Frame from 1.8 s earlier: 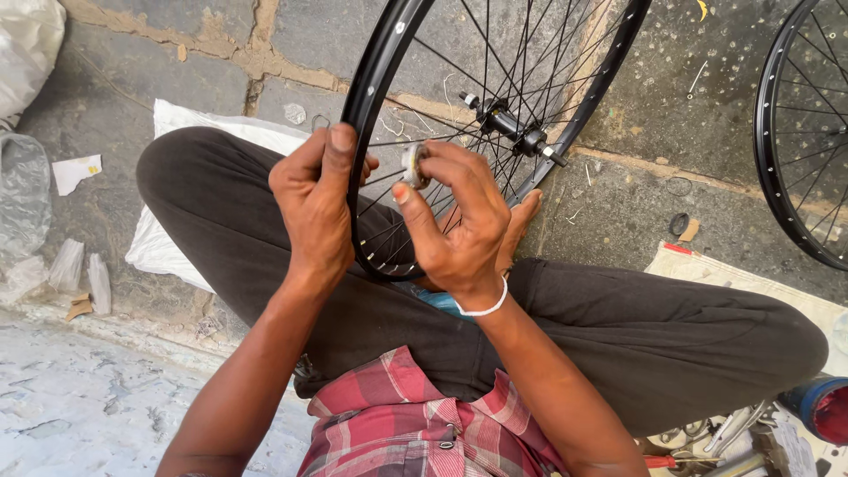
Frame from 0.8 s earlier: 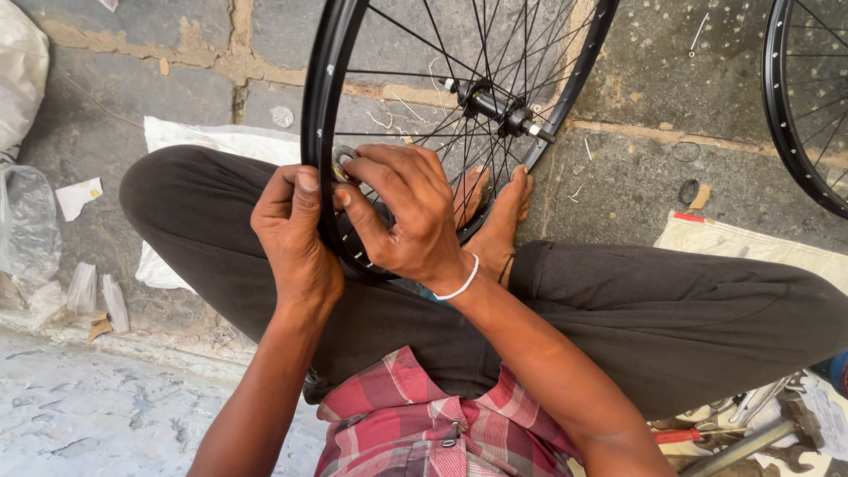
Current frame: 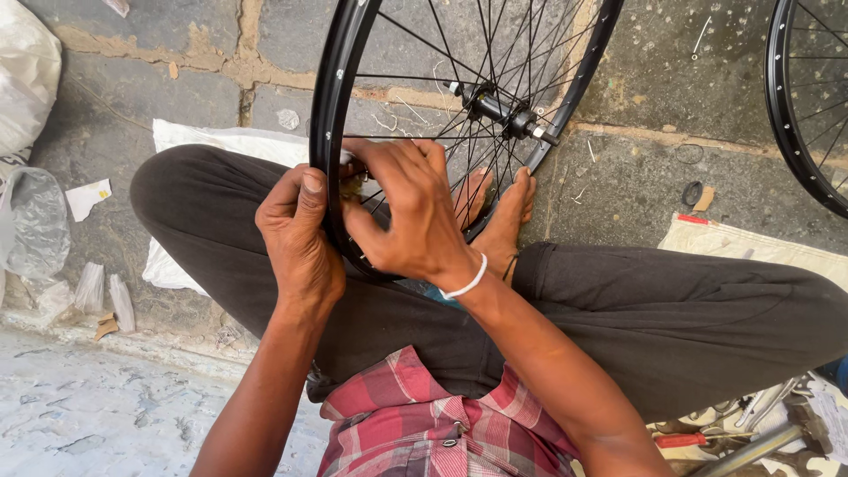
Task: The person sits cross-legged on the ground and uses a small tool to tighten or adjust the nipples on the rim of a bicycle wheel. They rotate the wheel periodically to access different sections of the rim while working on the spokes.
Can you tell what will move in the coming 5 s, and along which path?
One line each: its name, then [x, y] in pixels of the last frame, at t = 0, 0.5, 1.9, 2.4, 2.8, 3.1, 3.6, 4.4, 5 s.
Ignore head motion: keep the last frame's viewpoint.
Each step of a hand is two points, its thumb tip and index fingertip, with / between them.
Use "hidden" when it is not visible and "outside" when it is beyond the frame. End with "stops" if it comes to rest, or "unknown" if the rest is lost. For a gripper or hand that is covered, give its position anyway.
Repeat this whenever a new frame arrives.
black spoked bicycle wheel: [489, 107] [489, 110] [469, 119] [484, 112] [474, 111] [477, 113] [480, 107] [491, 108] [493, 103]
small round metal spoke wrench: [351, 176] [352, 175] [398, 169] [366, 206] [357, 206] [363, 207] [366, 202] [369, 192] [351, 153]
left hand: [313, 171]/[335, 171] [316, 181]/[317, 155] [301, 119]/[341, 155] [327, 199]/[340, 203] [320, 194]/[338, 193] [323, 192]/[340, 193] [325, 200]/[340, 196] [309, 151]/[322, 177] [311, 154]/[325, 158]
right hand: [362, 213]/[361, 162] [363, 198]/[360, 177] [385, 183]/[406, 161] [367, 224]/[377, 184] [375, 217]/[373, 171] [374, 215]/[371, 167] [377, 206]/[373, 168] [358, 211]/[372, 189] [371, 193]/[346, 135]

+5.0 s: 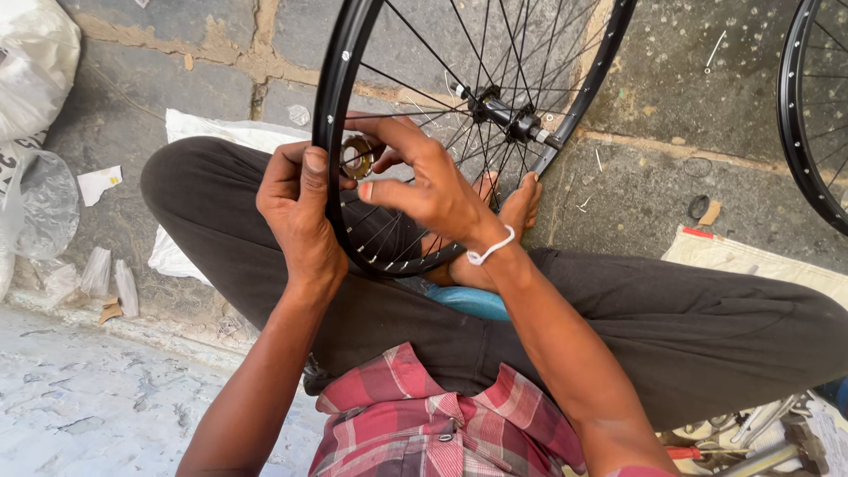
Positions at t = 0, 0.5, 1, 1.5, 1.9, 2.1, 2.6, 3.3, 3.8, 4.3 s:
black spoked bicycle wheel: [496, 113] [489, 113] [489, 119] [489, 115] [486, 119] [484, 116] [488, 116] [488, 118] [470, 129] [481, 107]
small round metal spoke wrench: [355, 156] [355, 156] [357, 166] [369, 150] [369, 157] [348, 161] [353, 164] [364, 165] [400, 159] [352, 180]
left hand: [317, 156]/[331, 161] [313, 157]/[325, 167] [315, 165]/[326, 157] [320, 163]/[331, 145] [315, 162]/[326, 149] [312, 156]/[324, 158] [314, 159]/[323, 158] [323, 159]/[333, 154] [306, 123]/[343, 156] [312, 171]/[329, 174]
right hand: [373, 196]/[351, 139] [367, 168]/[366, 145] [372, 164]/[358, 150] [377, 175]/[372, 148] [382, 180]/[366, 146] [369, 193]/[345, 158] [354, 173]/[368, 156] [360, 166]/[364, 132] [374, 174]/[402, 143] [365, 187]/[361, 161]

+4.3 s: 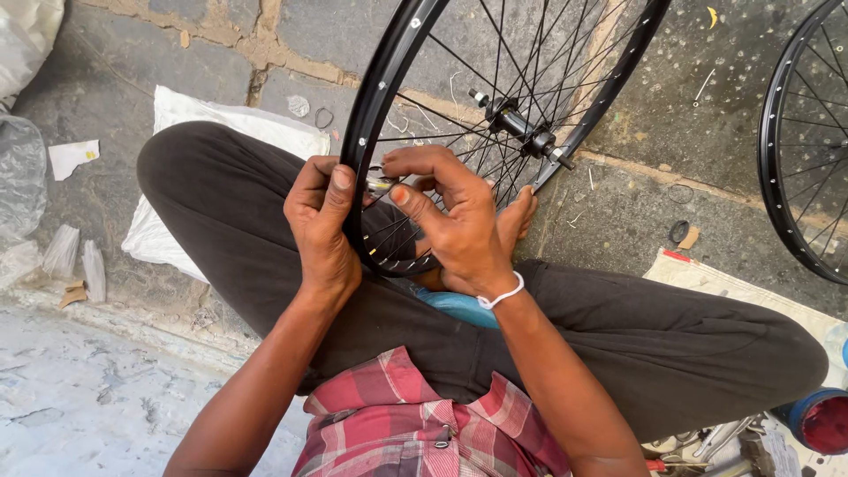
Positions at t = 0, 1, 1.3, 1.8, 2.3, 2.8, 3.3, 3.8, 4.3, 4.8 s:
black spoked bicycle wheel: [513, 123] [522, 129] [516, 127] [523, 133] [517, 130] [523, 129] [527, 132] [536, 131] [528, 135] [528, 127]
small round metal spoke wrench: [380, 183] [390, 180] [385, 182] [398, 186] [387, 175] [383, 163] [389, 174] [394, 172] stops
left hand: [341, 170]/[354, 174] [349, 176]/[362, 169] [351, 182]/[368, 172] [354, 175]/[366, 181] [329, 155]/[350, 149] [345, 153]/[358, 175] [355, 162]/[372, 167] [353, 160]/[368, 173] [356, 156]/[371, 169] [356, 157]/[376, 154]
right hand: [394, 190]/[390, 164] [401, 186]/[398, 151] [399, 187]/[412, 169] [386, 215]/[381, 169] [388, 200]/[399, 177] [393, 205]/[387, 146] [396, 194]/[403, 169] [389, 198]/[410, 157] [387, 184]/[406, 165] [390, 181]/[400, 150]

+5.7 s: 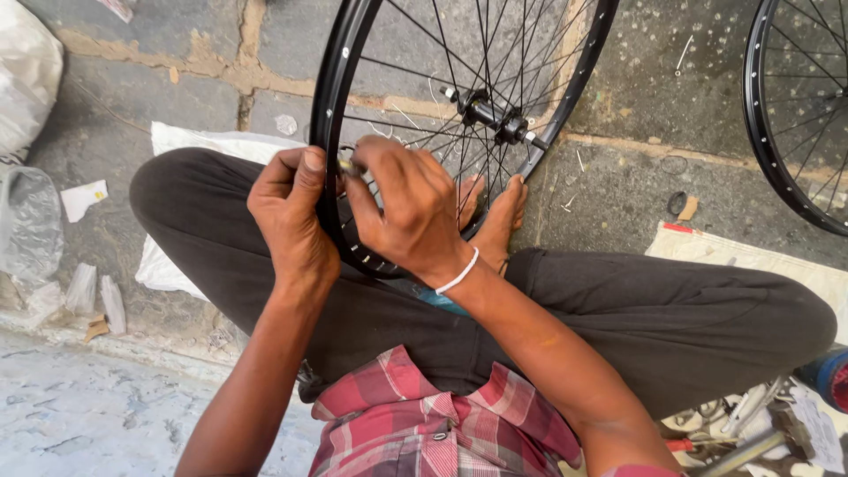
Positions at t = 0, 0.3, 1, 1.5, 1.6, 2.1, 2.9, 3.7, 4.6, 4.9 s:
black spoked bicycle wheel: [482, 113] [483, 128] [483, 128] [463, 131] [453, 135] [463, 142] [467, 141] [474, 135] [479, 131] [487, 133]
small round metal spoke wrench: [350, 166] [352, 172] [353, 174] [369, 167] [392, 172] [346, 221] [351, 217] [359, 211] [340, 171] [351, 180]
left hand: [306, 156]/[319, 163] [319, 166]/[339, 167] [323, 168]/[337, 170] [275, 126]/[310, 171] [312, 125]/[332, 171] [318, 210]/[333, 217] [320, 202]/[340, 203] [322, 198]/[337, 200] [304, 164]/[318, 167] [309, 167]/[326, 169]
right hand: [350, 185]/[356, 165] [358, 199]/[363, 155] [354, 198]/[367, 166] [371, 189]/[376, 174] [384, 186]/[399, 166] [347, 236]/[350, 213] [351, 252]/[339, 206] [369, 215]/[360, 170] [364, 214]/[344, 159] [363, 183]/[352, 135]

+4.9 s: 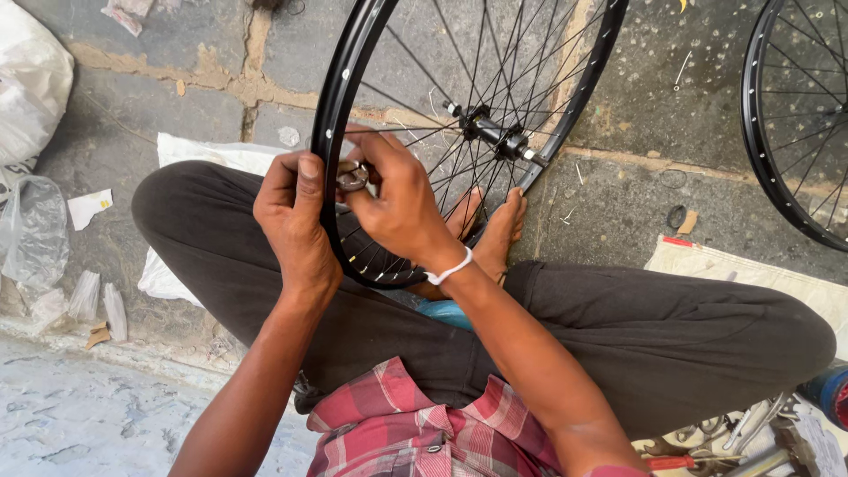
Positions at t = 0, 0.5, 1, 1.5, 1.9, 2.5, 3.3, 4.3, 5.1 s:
black spoked bicycle wheel: [486, 129] [482, 134] [470, 139] [473, 129] [486, 126] [486, 126] [487, 131] [492, 121] [490, 121]
small round metal spoke wrench: [351, 175] [352, 174] [358, 176] [364, 177] [362, 186] [360, 184] [361, 189] [353, 196] [358, 184]
left hand: [309, 161]/[326, 164] [314, 169]/[330, 173] [325, 112]/[352, 137] [319, 173]/[343, 206] [320, 178]/[335, 184] [317, 170]/[334, 176] [311, 164]/[324, 161] [310, 188]/[336, 185] [320, 186]/[327, 167]
right hand: [363, 178]/[352, 130] [362, 194]/[367, 167] [357, 187]/[361, 166] [379, 213]/[365, 164] [377, 187]/[376, 161] [379, 183]/[379, 143] [349, 211]/[358, 178] [360, 227]/[358, 175] [367, 205]/[367, 183]

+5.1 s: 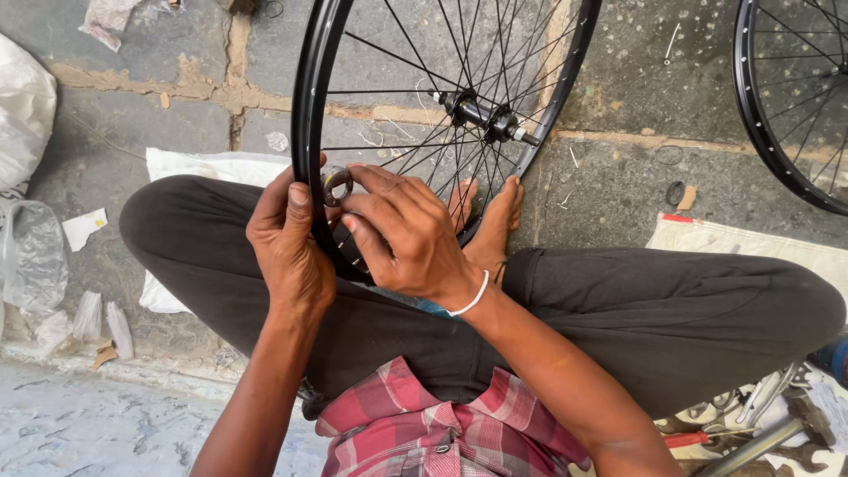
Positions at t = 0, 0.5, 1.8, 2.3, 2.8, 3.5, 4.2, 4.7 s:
black spoked bicycle wheel: [472, 113] [476, 107] [381, 87] [367, 102] [404, 100] [363, 118] [396, 115] [417, 107]
small round metal spoke wrench: [337, 187] [345, 188] [328, 200] [357, 200] [371, 199] [388, 173] [387, 157] [370, 162]
left hand: [299, 191]/[307, 171] [306, 183]/[319, 180] [295, 208]/[301, 199] [318, 199]/[336, 190] [338, 185]/[351, 185] [287, 184]/[308, 166] [315, 164]/[323, 149] [336, 154]/[345, 169]
right hand: [348, 208]/[345, 186] [351, 192]/[348, 158] [341, 224]/[327, 189] [351, 216]/[363, 170] [373, 226]/[360, 183] [385, 185]/[392, 165] [377, 155]/[381, 120] [383, 183]/[368, 166]

